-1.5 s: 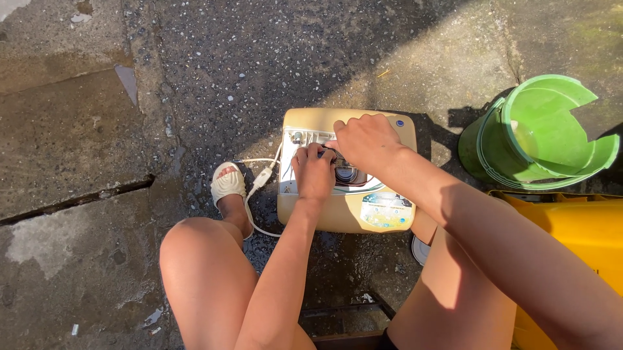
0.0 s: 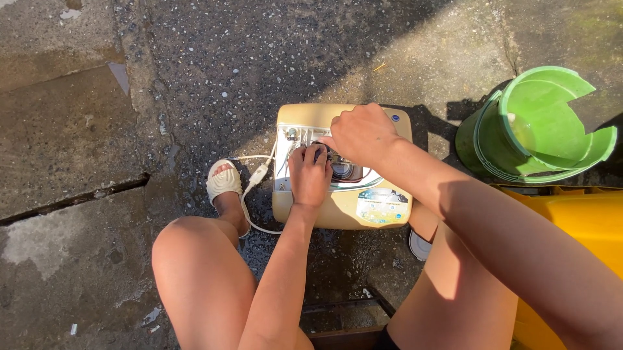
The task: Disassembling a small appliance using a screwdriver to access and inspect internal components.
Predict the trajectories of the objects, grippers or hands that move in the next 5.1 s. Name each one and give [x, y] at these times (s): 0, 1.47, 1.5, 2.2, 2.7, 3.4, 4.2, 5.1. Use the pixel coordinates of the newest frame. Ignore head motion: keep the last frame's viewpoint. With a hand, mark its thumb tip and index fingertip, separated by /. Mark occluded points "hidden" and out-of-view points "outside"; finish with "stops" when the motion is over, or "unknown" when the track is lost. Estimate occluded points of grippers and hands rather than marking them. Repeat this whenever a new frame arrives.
orange-handled screwdriver: hidden hidden hidden hidden hidden hidden [486, 266] [458, 260]
beige appliance cover with white underside: [419, 245] [419, 245] [419, 245] [419, 245] [419, 245] [419, 245] [419, 245] [441, 225]
left hand: [327, 163]/[324, 155] [326, 164]/[325, 152] [326, 164]/[325, 153] [327, 161]/[325, 149] [327, 161]/[325, 152] [325, 166]/[322, 148] [331, 173]/[331, 153] [342, 177]/[343, 157]
right hand: [328, 145]/[346, 132] [335, 146]/[345, 145] [333, 146]/[343, 144] [335, 145]/[340, 142] [334, 143]/[342, 144] [345, 139]/[355, 136] [478, 250]/[477, 267] [453, 259]/[451, 262]

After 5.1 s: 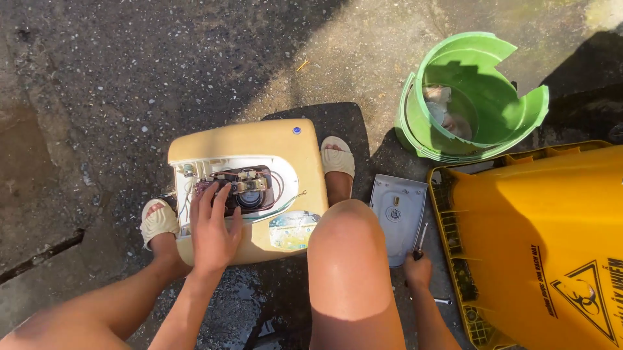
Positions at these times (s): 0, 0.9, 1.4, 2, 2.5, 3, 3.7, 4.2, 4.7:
orange-handled screwdriver: [418, 253] [478, 247] [483, 175] [396, 150] [318, 185] [224, 275] [264, 237] [249, 270] [317, 183]
beige appliance cover with white underside: [396, 218] [434, 190] [397, 125] [306, 137] [227, 181] [173, 186] [157, 173] [197, 216] [224, 194]
left hand: [240, 208]/[234, 187] [277, 201]/[291, 200] [283, 213]/[293, 191] [281, 200]/[286, 191] [106, 183]/[128, 157] [102, 162]/[112, 143] [100, 165]/[123, 176] [146, 216]/[154, 231] [171, 204]/[167, 212]
right hand: [411, 253]/[412, 255] [457, 241]/[459, 238] [454, 170]/[453, 169] [374, 166]/[380, 157] [306, 193]/[309, 180] [219, 250]/[205, 248] [243, 212]/[247, 206] [241, 247]/[243, 245] [298, 175]/[300, 168]

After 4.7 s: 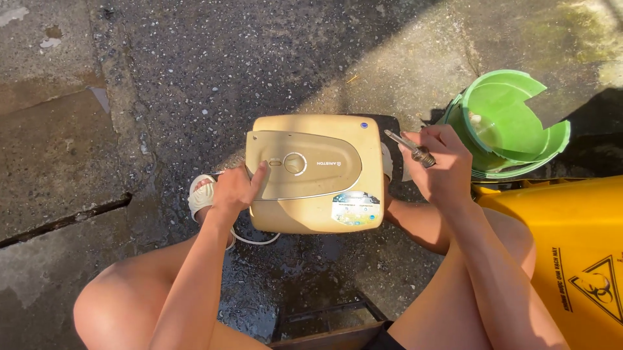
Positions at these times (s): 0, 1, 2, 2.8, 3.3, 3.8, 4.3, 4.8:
orange-handled screwdriver: [415, 151] [360, 141] [389, 128] [342, 151] [320, 157] [304, 154] [252, 180] [246, 182]
small metal screw: hidden hidden hidden [270, 127] [263, 142] [253, 185] hidden hidden
left hand: [265, 164]/[247, 176] [268, 164]/[249, 176] [322, 168]/[323, 167] [268, 131]/[268, 120] [259, 143]/[263, 137] [255, 189]/[255, 178] [259, 192]/[261, 185] [257, 193]/[256, 190]
right hand: [399, 143]/[402, 138] [354, 155]/[355, 153] [381, 131]/[374, 122] [348, 158]/[344, 144] [326, 162]/[320, 150] [314, 155]/[315, 135] [245, 181]/[227, 166] [239, 189]/[226, 176]

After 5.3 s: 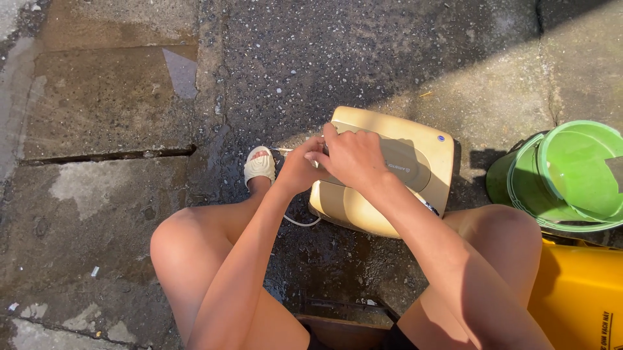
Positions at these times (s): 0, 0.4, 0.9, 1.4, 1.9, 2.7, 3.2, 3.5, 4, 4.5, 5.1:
left hand: [326, 166]/[327, 144] [333, 166]/[330, 143] [335, 166]/[334, 142] [334, 163]/[328, 138] [335, 167]/[331, 138] [331, 168]/[329, 145] [333, 170]/[333, 147] [333, 171]/[331, 145] [321, 174]/[324, 141] [330, 169]/[332, 161] [334, 163]/[327, 149]
right hand: [315, 159]/[333, 146] [328, 156]/[332, 144] [325, 156]/[338, 145] [320, 155]/[335, 149] [324, 164]/[333, 144] [325, 155]/[338, 149] [327, 162]/[338, 152] [331, 156]/[341, 151] [323, 160]/[340, 157] [330, 159]/[332, 151] [331, 147]/[338, 143]

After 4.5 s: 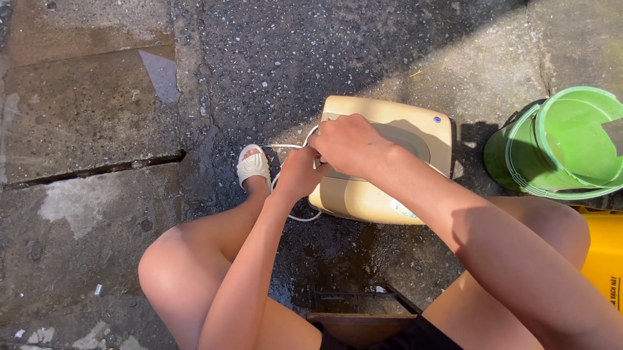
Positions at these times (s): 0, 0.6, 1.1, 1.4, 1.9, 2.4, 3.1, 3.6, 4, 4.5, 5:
orange-handled screwdriver: [317, 160] [313, 160] [289, 111] [298, 110] [308, 109] [313, 109] [305, 108] [315, 85] [329, 88] [331, 90] [328, 85]
small metal screw: hidden hidden [386, 164] [371, 136] [374, 129] [374, 132] [363, 137] [335, 111] hidden hidden hidden
left hand: [325, 164]/[326, 155] [329, 158]/[320, 144] [284, 93]/[289, 102] [286, 89]/[294, 100] [305, 90]/[305, 98] [314, 98]/[310, 94] [329, 108]/[320, 98] [329, 88]/[320, 83] [339, 97]/[331, 92] [337, 103]/[332, 93] [334, 103]/[328, 88]
right hand: [324, 155]/[326, 146] [325, 143]/[331, 137] [390, 168]/[388, 165] [376, 142]/[375, 134] [378, 135]/[374, 124] [379, 137]/[374, 127] [364, 146]/[363, 115] [364, 90]/[360, 62] [352, 83]/[346, 58] [330, 87]/[334, 78] [327, 89]/[336, 76]

